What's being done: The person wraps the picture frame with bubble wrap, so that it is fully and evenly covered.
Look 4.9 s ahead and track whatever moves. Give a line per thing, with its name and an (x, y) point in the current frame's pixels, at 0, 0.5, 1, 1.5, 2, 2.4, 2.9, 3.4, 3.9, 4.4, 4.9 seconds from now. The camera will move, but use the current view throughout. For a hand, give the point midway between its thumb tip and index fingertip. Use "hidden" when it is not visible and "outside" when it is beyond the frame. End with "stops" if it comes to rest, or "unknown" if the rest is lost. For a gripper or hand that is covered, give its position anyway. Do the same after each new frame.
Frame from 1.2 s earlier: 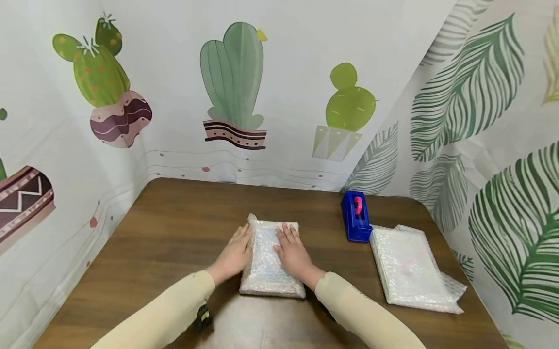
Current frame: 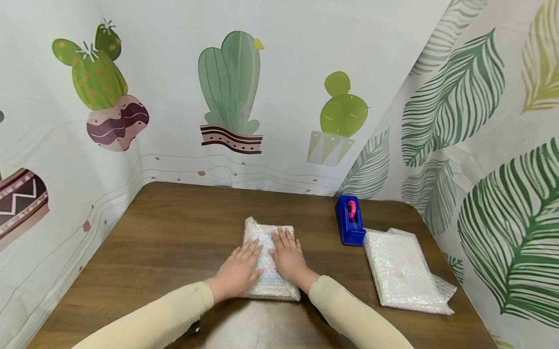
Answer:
strip of clear tape: hidden hidden hidden hidden hidden hidden hidden (366, 204) (368, 223) (358, 256) (355, 259)
left hand: (262, 255) (271, 271) stops
right hand: (273, 243) (272, 243) (276, 235) (340, 216) (363, 224) (358, 226) (356, 223) (381, 203) (379, 236) (360, 280) (357, 284)

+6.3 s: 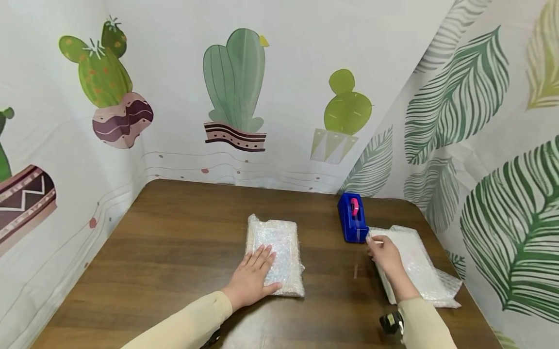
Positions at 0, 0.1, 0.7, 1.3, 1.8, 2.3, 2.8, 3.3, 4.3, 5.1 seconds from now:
strip of clear tape: (356, 259) (356, 259) (357, 259) (357, 256) (353, 257) (355, 255) (293, 246) (265, 257) (266, 255) (280, 249)
right hand: (368, 241) (366, 235) (354, 232) (356, 242) (351, 246) (357, 240) (295, 238) (263, 255) (269, 252) (288, 242)

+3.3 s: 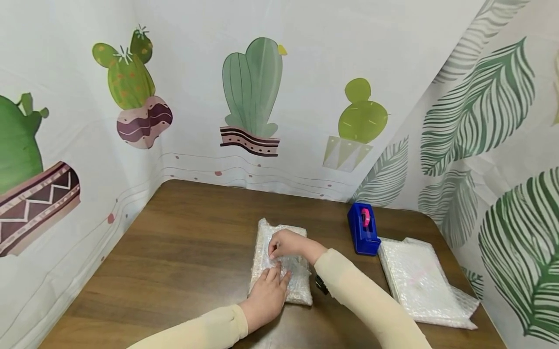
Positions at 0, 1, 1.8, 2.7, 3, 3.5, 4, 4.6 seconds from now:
strip of clear tape: (273, 261) (275, 260) (289, 254) (290, 250) (291, 249) (294, 251) hidden hidden
left hand: (290, 283) (290, 284) (290, 283) (291, 283) (290, 283) (291, 283) (293, 283) (251, 276)
right hand: (272, 259) (278, 256) (298, 248) (300, 246) (304, 246) (306, 244) (300, 275) (309, 276)

